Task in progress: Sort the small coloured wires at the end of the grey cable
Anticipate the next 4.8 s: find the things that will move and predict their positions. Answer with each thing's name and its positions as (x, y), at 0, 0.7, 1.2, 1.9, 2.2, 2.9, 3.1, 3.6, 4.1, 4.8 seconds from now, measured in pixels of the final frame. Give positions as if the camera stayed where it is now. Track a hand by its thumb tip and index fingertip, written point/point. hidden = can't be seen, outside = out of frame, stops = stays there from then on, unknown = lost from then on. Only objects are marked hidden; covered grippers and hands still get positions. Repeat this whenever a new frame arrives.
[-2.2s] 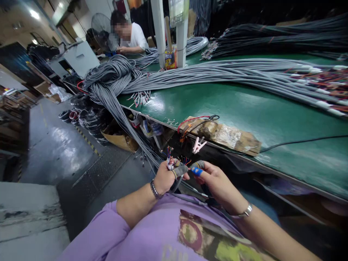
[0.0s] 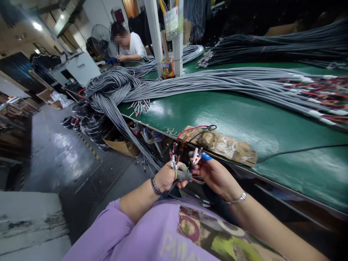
left hand: (193, 175)/(186, 177) (195, 169)/(188, 174) (192, 175)/(185, 180) (194, 178)/(188, 183) (191, 174)/(186, 180) (197, 168)/(189, 174) (197, 167)/(189, 174) (195, 169)/(189, 177) (193, 168)/(188, 175) (196, 168)/(190, 177)
right hand: (201, 153)/(194, 157) (203, 149)/(191, 152) (201, 170)/(193, 170) (190, 175)/(192, 177) (192, 173)/(192, 176) (205, 152)/(195, 160) (203, 150)/(194, 156) (208, 149)/(195, 158) (204, 155)/(197, 160) (206, 149)/(193, 155)

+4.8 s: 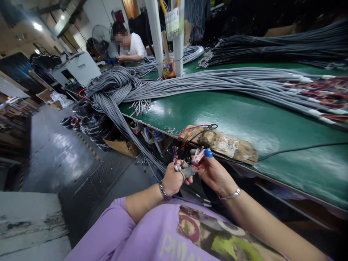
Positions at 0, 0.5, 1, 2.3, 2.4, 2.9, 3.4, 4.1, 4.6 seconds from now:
bunch of grey cables with coloured wire ends: (179, 166) (176, 170) (176, 171) (181, 165) (179, 166) (185, 175) (179, 171) (175, 170) (179, 173)
left hand: (198, 166)/(191, 175) (193, 172)/(188, 178) (193, 173)/(187, 181) (199, 166)/(192, 175) (197, 166)/(190, 176) (203, 183)/(194, 190) (196, 173)/(193, 183) (189, 167)/(190, 179) (196, 175)/(194, 187)
right hand: (207, 148)/(194, 154) (196, 173)/(190, 169) (191, 171)/(193, 176) (207, 148)/(193, 155) (210, 149)/(195, 156) (191, 174)/(193, 177) (196, 172)/(196, 176) (193, 173)/(193, 175) (189, 171)/(191, 174)

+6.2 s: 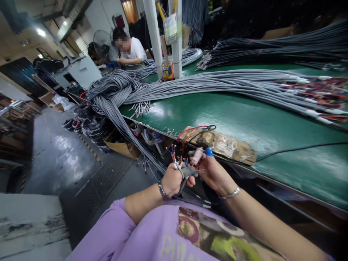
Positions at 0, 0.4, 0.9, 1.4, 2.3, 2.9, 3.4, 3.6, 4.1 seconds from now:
bunch of grey cables with coloured wire ends: (179, 166) (176, 168) (177, 166) (178, 167) (182, 174) (181, 176) (175, 171) stops
left hand: (197, 167)/(191, 174) (192, 167)/(191, 175) (192, 162)/(190, 171) (194, 164)/(193, 173) (200, 179)/(195, 187) (199, 179)/(196, 187) (189, 170)/(190, 178) (191, 171)/(192, 180) (192, 171)/(192, 181)
right hand: (209, 147)/(194, 157) (201, 152)/(195, 159) (203, 149)/(195, 156) (204, 150)/(195, 157) (197, 168)/(196, 172) (190, 171)/(196, 178) (196, 169)/(199, 176) (190, 170)/(192, 176) (188, 169)/(195, 176)

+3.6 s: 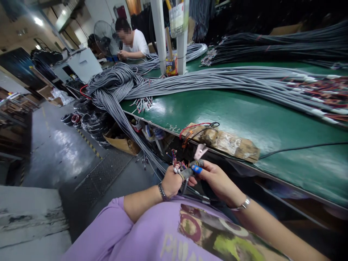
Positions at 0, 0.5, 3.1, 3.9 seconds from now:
left hand: (194, 167)/(194, 176) (194, 167)/(193, 177) (201, 167)/(198, 176) (199, 162)/(197, 172)
right hand: (193, 166)/(194, 172) (191, 165)/(197, 172) (211, 146)/(197, 153) (209, 146)/(194, 153)

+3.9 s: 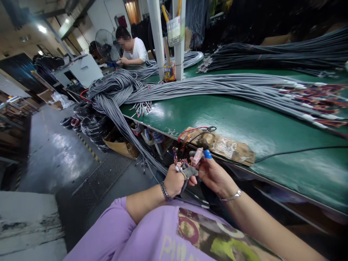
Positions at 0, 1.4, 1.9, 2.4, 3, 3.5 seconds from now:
right hand: (207, 150)/(192, 156) (195, 168)/(196, 172) (206, 151)/(195, 159) (208, 150)/(195, 157) stops

